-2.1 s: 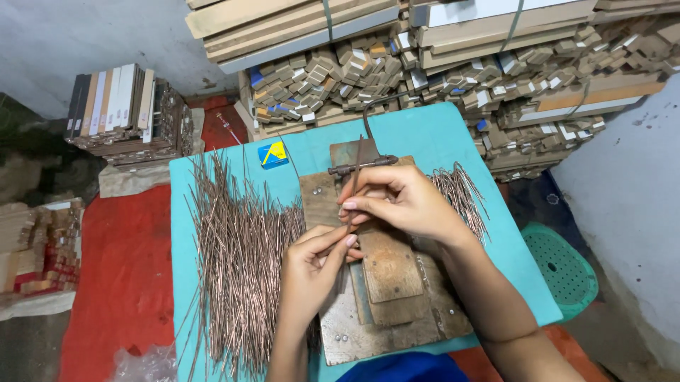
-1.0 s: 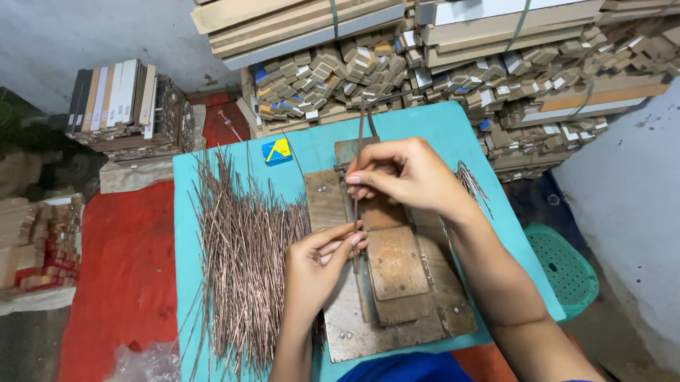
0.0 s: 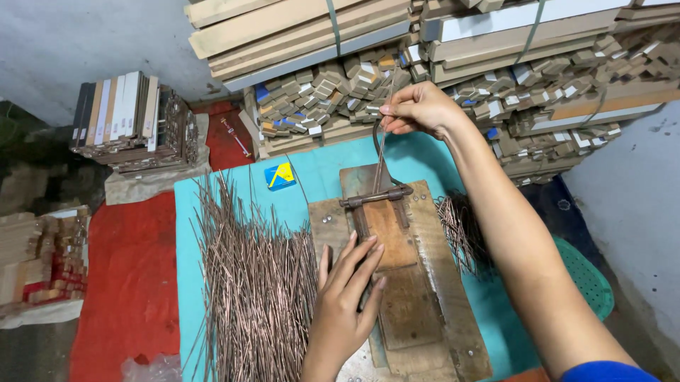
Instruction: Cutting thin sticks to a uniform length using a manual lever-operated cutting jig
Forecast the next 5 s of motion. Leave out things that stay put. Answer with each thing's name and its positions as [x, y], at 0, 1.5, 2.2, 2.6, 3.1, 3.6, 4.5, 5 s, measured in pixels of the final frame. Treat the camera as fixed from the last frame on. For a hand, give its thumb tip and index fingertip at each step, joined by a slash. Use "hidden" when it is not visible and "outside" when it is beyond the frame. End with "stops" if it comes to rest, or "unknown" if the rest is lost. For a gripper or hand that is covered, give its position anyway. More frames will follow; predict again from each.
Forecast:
bent metal jig lever: [375, 134] [375, 133] [364, 73] [406, 58] [485, 308] [477, 217] [371, 131] [369, 136]
pair of thin copper sticks: [381, 154] [372, 188] [367, 189] [376, 221] [384, 246] [382, 251] [383, 249] [385, 245]
left hand: [383, 281]/[384, 247] [392, 289]/[394, 248] [418, 325]/[391, 249] [423, 324]/[359, 229] [423, 326]/[381, 233] [418, 325]/[381, 237] stops
right hand: [381, 110]/[385, 115] [382, 138]/[407, 155] [347, 103]/[358, 121] [378, 95]/[419, 46] [433, 297]/[475, 272] [448, 186]/[460, 187] [376, 154]/[375, 136] [362, 213]/[388, 202]

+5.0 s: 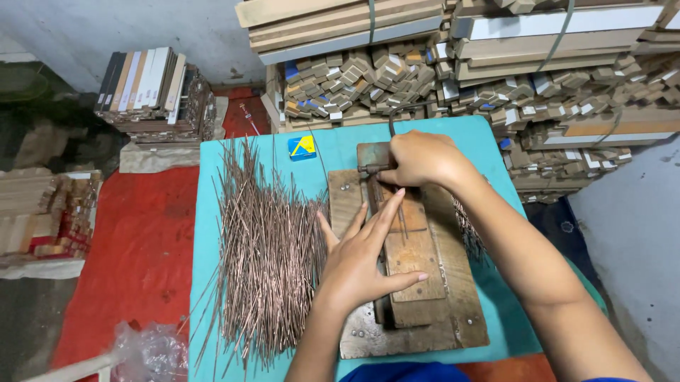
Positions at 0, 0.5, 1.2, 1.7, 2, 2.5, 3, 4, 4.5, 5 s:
pair of thin copper sticks: [401, 209] [410, 189] [417, 132] [480, 167] [469, 212] hidden hidden hidden hidden hidden
pair of thin copper sticks: hidden hidden hidden hidden hidden hidden hidden hidden [271, 242] [191, 269]
left hand: [428, 279]/[401, 192] [425, 278]/[403, 197] [423, 279]/[408, 207] [414, 269]/[407, 209] [416, 267]/[406, 210] [419, 266]/[409, 209] [418, 255]/[411, 214] [291, 257]/[274, 227] [279, 258]/[285, 247] [212, 286]/[227, 281]
right hand: [382, 176]/[407, 170] [388, 161]/[409, 161] [414, 71]/[428, 102] [493, 155]/[487, 179] [465, 206]/[472, 226] [474, 197]/[479, 196] [451, 198]/[458, 175] [453, 204]/[455, 182] stops

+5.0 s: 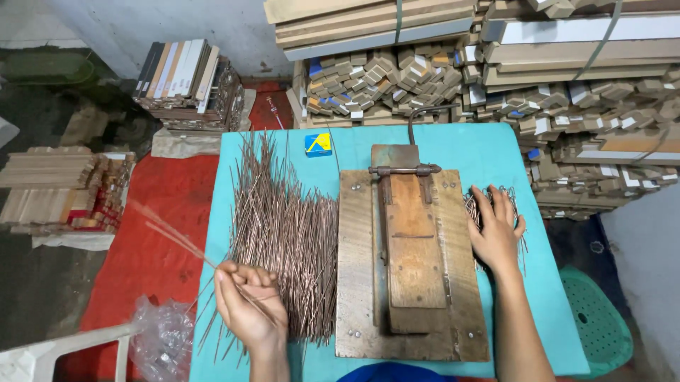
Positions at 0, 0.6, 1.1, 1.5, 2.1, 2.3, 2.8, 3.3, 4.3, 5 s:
pair of thin copper sticks: [202, 255] [204, 280] [305, 248] [316, 222] [288, 228] [302, 235] [336, 188] [450, 136] [457, 163] [422, 167]
left hand: [220, 273]/[235, 269] [212, 283]/[228, 283] [309, 262]/[324, 260] [315, 261]/[328, 246] [289, 258]/[299, 240] [302, 261]/[317, 247] [339, 217]/[365, 214] [415, 179]/[429, 186] [431, 218]/[438, 227] [419, 230]/[428, 222]
right hand: [468, 214]/[471, 190] [469, 215]/[472, 191] [469, 216]/[473, 190] [469, 216]/[472, 190] [469, 215]/[472, 191] [468, 215]/[472, 190] [496, 201]/[507, 182] [477, 106]/[452, 64] [457, 144]/[434, 163] [415, 189]/[418, 185]

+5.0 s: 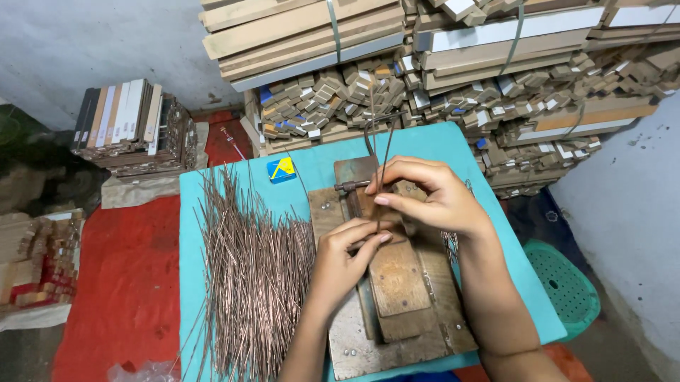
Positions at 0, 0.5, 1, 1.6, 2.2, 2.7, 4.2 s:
pair of thin copper sticks: [379, 175] [399, 162] [389, 157] [370, 144] [371, 135] [379, 98] [368, 173]
left hand: [388, 234]/[394, 225] [389, 246]/[389, 218] [377, 231]/[374, 214] [383, 218]/[378, 194] [360, 221]/[367, 196] [366, 227]/[369, 203] [386, 252]/[387, 217]
right hand: [376, 197]/[378, 193] [393, 170]/[393, 163] [382, 170]/[386, 166] [366, 155]/[365, 149] [366, 150]/[374, 147] [377, 100]/[379, 101] [365, 173]/[368, 174]

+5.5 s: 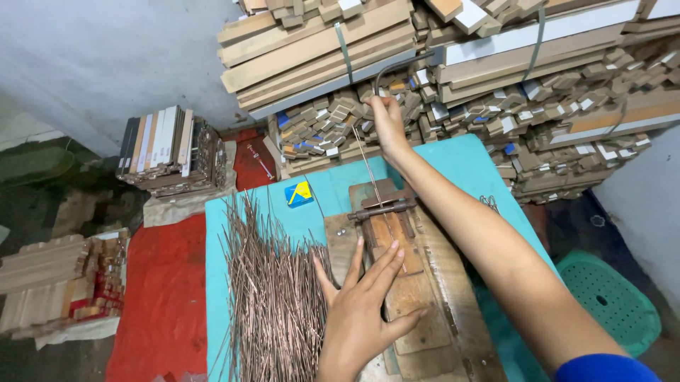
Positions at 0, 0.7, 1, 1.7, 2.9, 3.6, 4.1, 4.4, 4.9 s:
bent metal jig lever: [376, 87] [487, 181] [498, 328] [425, 99] [381, 151] stops
pair of thin copper sticks: [373, 183] [396, 240] [396, 247] [395, 242] [383, 235] [365, 227] [465, 226] [559, 224] [490, 251]
left hand: [425, 313]/[403, 250] [430, 310]/[367, 236] [427, 312]/[377, 238] [416, 303]/[398, 252] [372, 261]/[386, 238] [355, 201]/[362, 205] [400, 136]/[407, 142] [544, 267]/[541, 267] [488, 268]/[493, 262]
right hand: [369, 98]/[372, 103] [446, 207]/[457, 175] [460, 316]/[466, 304] [408, 131]/[415, 135] [443, 226]/[431, 214] [488, 303]/[475, 294] [511, 312]/[497, 306] [525, 305]/[511, 299] [532, 289]/[523, 273]

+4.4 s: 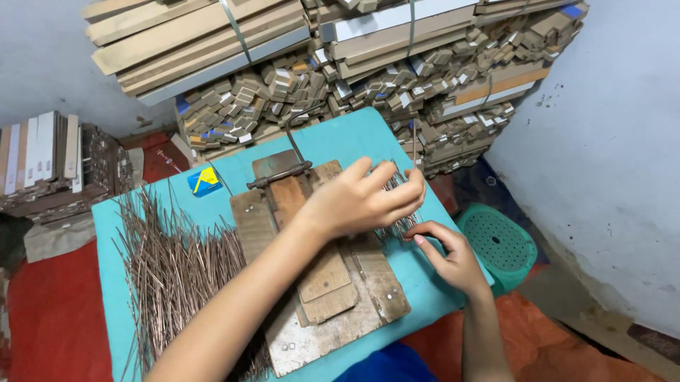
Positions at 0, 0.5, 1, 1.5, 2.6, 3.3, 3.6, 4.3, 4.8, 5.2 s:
pair of thin copper sticks: [414, 149] [387, 199] hidden hidden hidden hidden hidden hidden hidden hidden
thin copper stick: hidden hidden hidden hidden hidden [168, 282] [149, 289] [246, 198] [366, 83] [292, 160]
thin copper stick: hidden hidden hidden hidden hidden hidden hidden [178, 249] [234, 197] [274, 183]
left hand: [408, 187]/[409, 188] [386, 214]/[392, 209] [251, 245]/[265, 216] [220, 301]/[182, 272] [193, 298]/[184, 279] [172, 298]/[166, 283] [149, 300]/[147, 286] [182, 270]/[168, 265] [233, 186]/[229, 178] [270, 166]/[262, 154]
right hand: [416, 237]/[405, 235] [424, 226]/[416, 214] [372, 186]/[377, 162] [387, 182]/[388, 164] [364, 235]/[359, 214] [366, 232]/[359, 212] [374, 212]/[367, 197] [298, 166]/[257, 152] [379, 45]/[365, 75] [279, 163]/[288, 169]

